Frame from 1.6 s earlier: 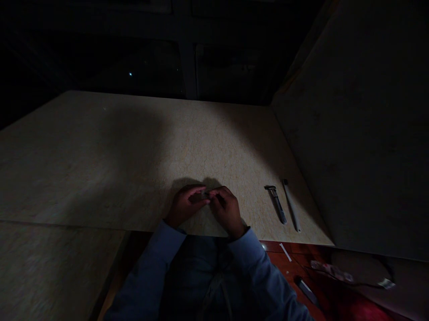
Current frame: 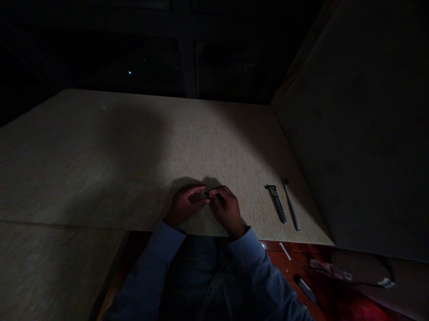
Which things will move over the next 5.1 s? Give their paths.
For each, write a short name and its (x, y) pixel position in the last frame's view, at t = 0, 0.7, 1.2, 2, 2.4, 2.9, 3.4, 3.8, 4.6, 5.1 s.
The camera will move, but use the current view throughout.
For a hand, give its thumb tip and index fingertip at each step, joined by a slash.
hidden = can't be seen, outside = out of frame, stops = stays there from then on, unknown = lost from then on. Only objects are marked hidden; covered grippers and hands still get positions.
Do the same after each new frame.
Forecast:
dark razor blade cartridge: (206, 194) (207, 193) (207, 193) (212, 190) (217, 191) (239, 202) (239, 201) (231, 199) (224, 198) (226, 203)
right hand: (211, 195)/(209, 196) (212, 195)/(209, 196) (212, 195)/(209, 196) (218, 191)/(215, 190) (223, 191)/(221, 190) (242, 205)/(237, 202) (242, 204)/(238, 202) (234, 202)/(232, 199) (221, 205)/(221, 196) (221, 209)/(228, 201)

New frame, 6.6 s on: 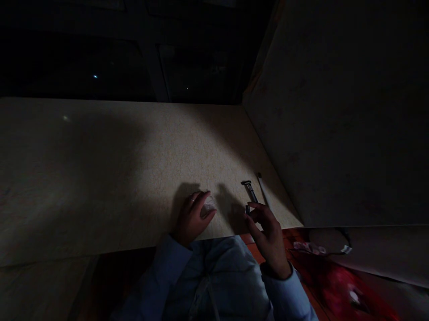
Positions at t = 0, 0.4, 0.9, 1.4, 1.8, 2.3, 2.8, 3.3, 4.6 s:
clear plastic cartridge case: (208, 205) (208, 202) (209, 201) (209, 201) (210, 201) (209, 202) (221, 206) (272, 186) hidden
dark razor blade cartridge: (249, 210) (277, 205) hidden hidden hidden hidden hidden hidden (276, 203)
left hand: (212, 209)/(208, 193) (210, 208)/(209, 193) (211, 208)/(210, 194) (211, 208)/(209, 195) (211, 207)/(209, 194) (211, 208)/(209, 195) (225, 211)/(224, 197) (275, 192)/(268, 182) (168, 198)/(172, 194)
right hand: (246, 216)/(248, 206) (274, 209)/(273, 202) (286, 212)/(288, 207) (286, 204)/(282, 201) (279, 199)/(277, 196) (280, 200)/(279, 197) (285, 205)/(284, 204) (290, 206)/(288, 204) (244, 202)/(242, 199)

